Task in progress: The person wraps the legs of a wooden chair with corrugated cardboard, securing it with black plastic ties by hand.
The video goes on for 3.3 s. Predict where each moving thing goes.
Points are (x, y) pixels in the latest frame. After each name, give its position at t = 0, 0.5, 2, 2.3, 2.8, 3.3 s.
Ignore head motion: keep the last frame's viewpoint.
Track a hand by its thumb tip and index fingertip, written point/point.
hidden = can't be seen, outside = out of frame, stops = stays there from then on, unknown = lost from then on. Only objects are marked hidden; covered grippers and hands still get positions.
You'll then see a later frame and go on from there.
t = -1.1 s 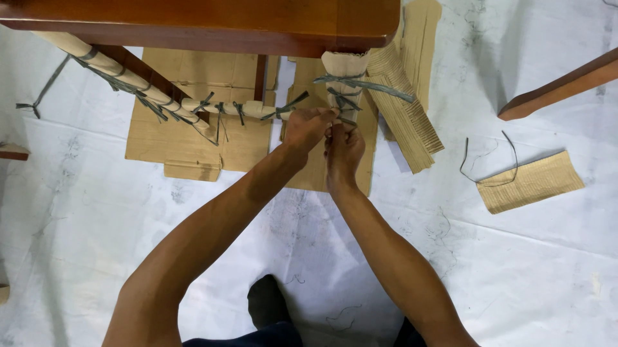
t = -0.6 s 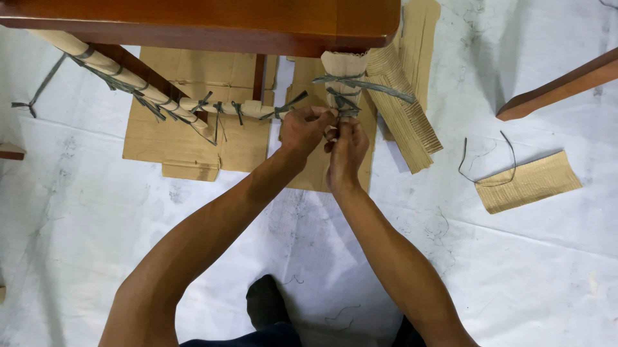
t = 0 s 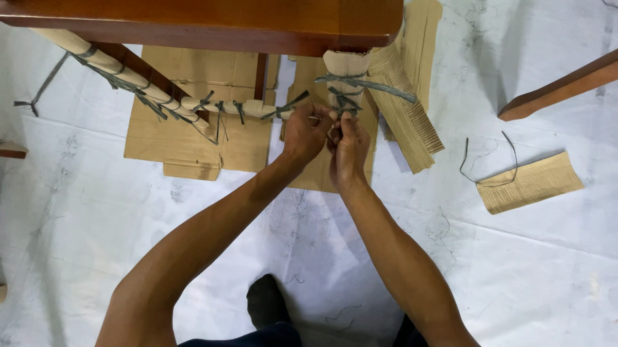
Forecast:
black plastic tie: (337, 117) (338, 115) (336, 115) (336, 114) (338, 110) (308, 117)
left hand: (334, 117)/(333, 116) (334, 119)/(336, 111) (326, 111)/(325, 108) (323, 112)/(325, 108) (324, 109)/(325, 106) (263, 120)/(262, 110)
right hand: (346, 113)/(338, 127) (345, 113)/(338, 125) (350, 121)/(344, 124) (350, 121)/(343, 122) (350, 121)/(342, 122) (428, 156)/(440, 147)

